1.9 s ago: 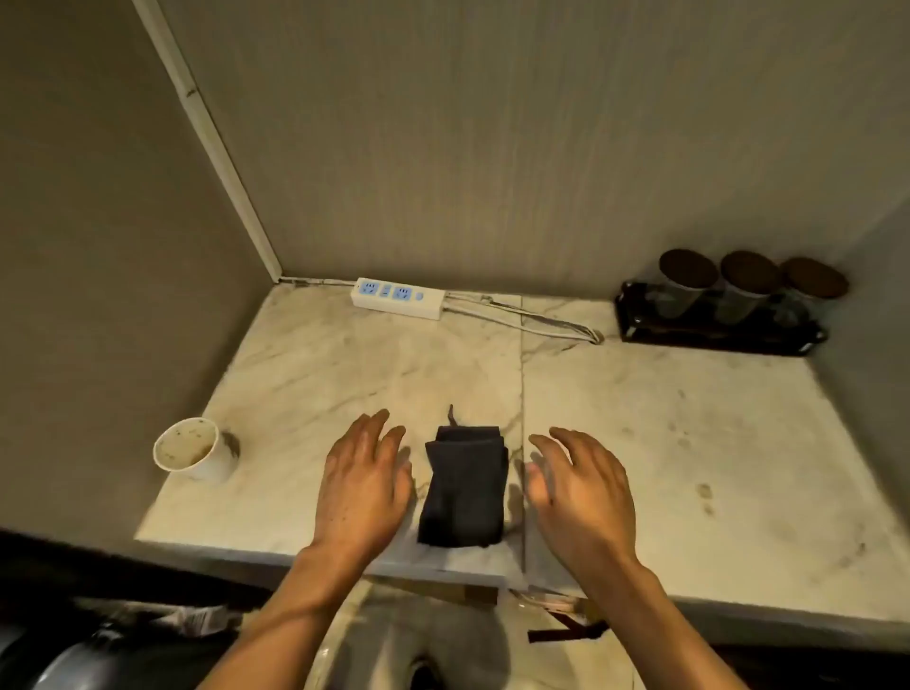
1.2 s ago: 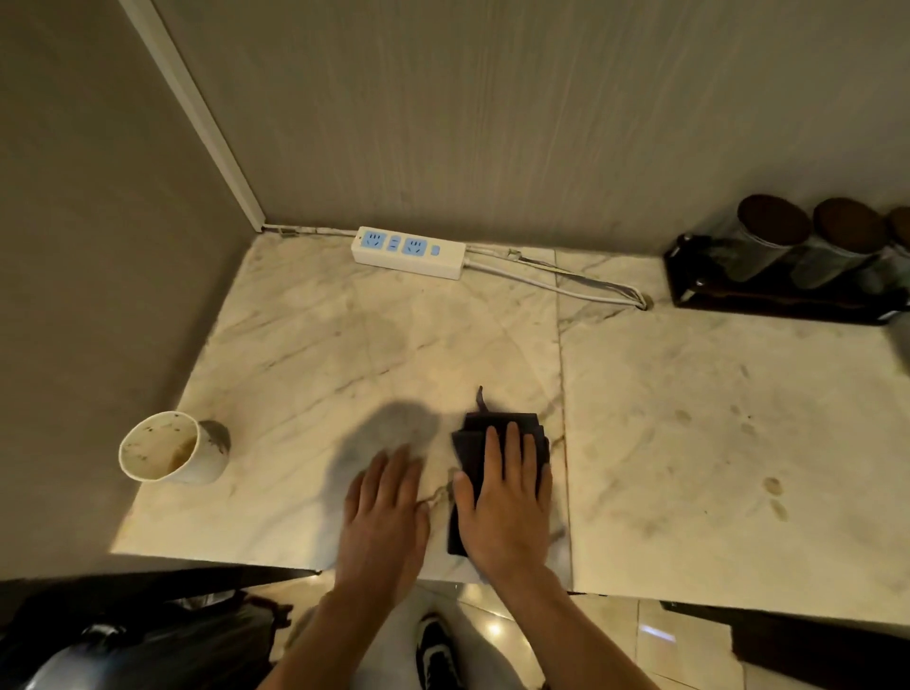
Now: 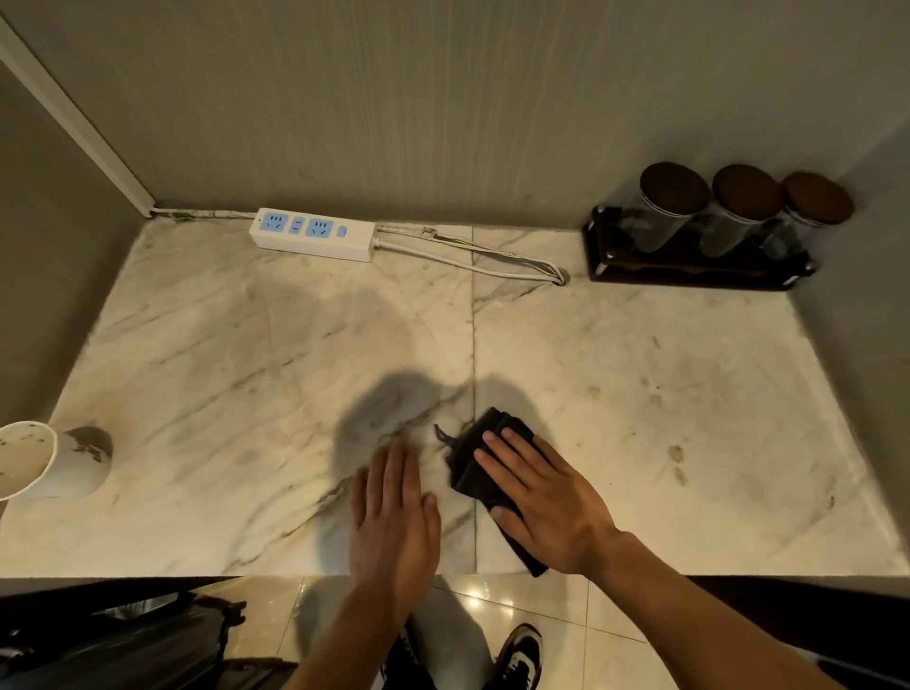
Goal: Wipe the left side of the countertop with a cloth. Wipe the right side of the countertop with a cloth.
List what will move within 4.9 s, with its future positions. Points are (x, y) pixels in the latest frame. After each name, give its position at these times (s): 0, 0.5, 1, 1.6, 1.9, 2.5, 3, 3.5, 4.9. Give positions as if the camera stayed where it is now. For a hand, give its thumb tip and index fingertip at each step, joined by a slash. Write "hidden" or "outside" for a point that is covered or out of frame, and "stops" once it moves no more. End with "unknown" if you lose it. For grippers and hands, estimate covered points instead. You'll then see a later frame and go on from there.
dark folded cloth: (512, 487) (509, 402) (511, 339) (535, 337) (556, 364) (575, 460) (603, 507) (634, 495) (627, 335)
left hand: (429, 495)/(406, 456) (471, 475)/(445, 437) (471, 480)/(447, 431) (471, 480)/(445, 435) (471, 479)/(447, 435) (471, 477)/(445, 430) (508, 472)/(483, 429) (532, 455)/(509, 412) (535, 457)/(509, 415)
right hand: (492, 498)/(483, 443) (492, 416)/(487, 369) (491, 344)/(496, 303) (509, 336)/(536, 303) (527, 358)/(560, 328) (533, 452)/(572, 412) (566, 523)/(570, 460) (610, 515)/(595, 457) (595, 333)/(606, 298)

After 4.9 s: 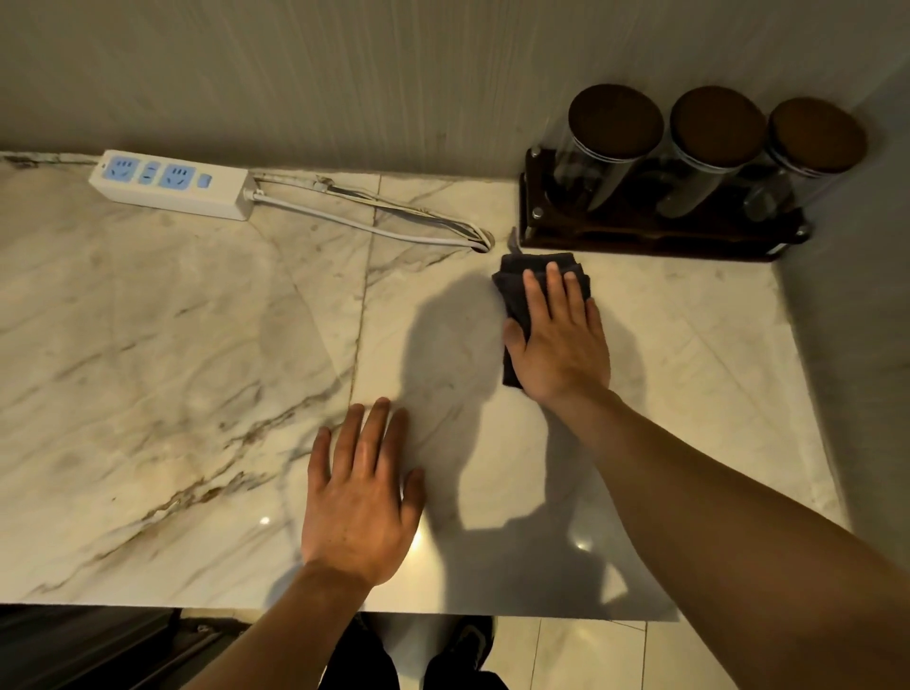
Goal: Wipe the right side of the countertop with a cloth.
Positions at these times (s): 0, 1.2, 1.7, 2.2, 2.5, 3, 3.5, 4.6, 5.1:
dark folded cloth: (547, 319) (607, 462) (629, 538) (662, 519) (660, 463) (653, 366) (668, 322) (716, 481) (737, 509)
left hand: (413, 470)/(395, 415) (413, 470)/(393, 417) (411, 475)/(397, 434) (520, 475)/(491, 421) (526, 475)/(492, 417) (523, 475)/(494, 419) (523, 475)/(494, 419) (534, 474)/(501, 409) (534, 474)/(499, 415)
right hand: (512, 314)/(532, 269) (578, 447)/(630, 419) (594, 524)/(632, 471) (631, 528)/(629, 461) (631, 472)/(627, 411) (626, 371)/(627, 321) (641, 315)/(660, 275) (681, 466)/(719, 423) (703, 517)/(710, 449)

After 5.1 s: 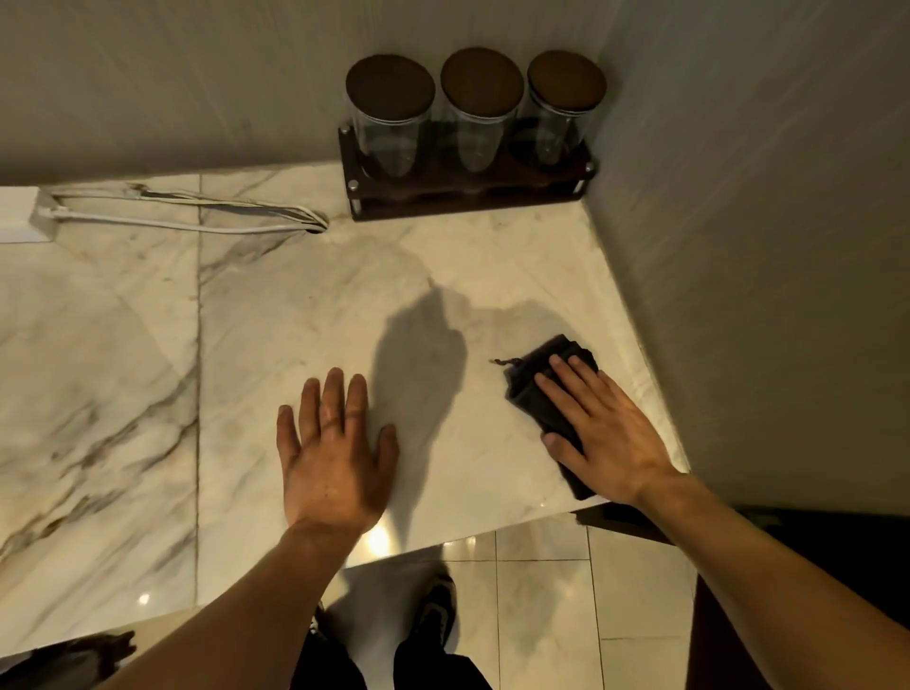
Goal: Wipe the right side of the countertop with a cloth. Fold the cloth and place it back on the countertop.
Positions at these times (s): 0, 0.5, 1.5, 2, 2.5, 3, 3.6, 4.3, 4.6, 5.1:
dark folded cloth: (572, 411) (551, 312) (568, 280) (596, 354) (622, 432) (641, 487) outside (132, 689) (55, 624) (106, 524)
left hand: (388, 423)/(354, 379) (386, 428)/(350, 387) (386, 425)/(351, 383) (389, 425)/(353, 376) (383, 428)/(354, 380) (359, 498)/(349, 458) (330, 631)/(342, 603) (34, 664)/(89, 605) outside/(2, 597) (48, 588)/(35, 580)
right hand: (547, 426)/(544, 366) (528, 320)/(532, 272) (553, 272)/(582, 243) (582, 349)/(613, 316) (613, 422)/(645, 390) (641, 479)/(661, 454) (447, 685)/outside (267, 607)/(194, 633) (144, 591)/(128, 543) (151, 447)/(124, 417)

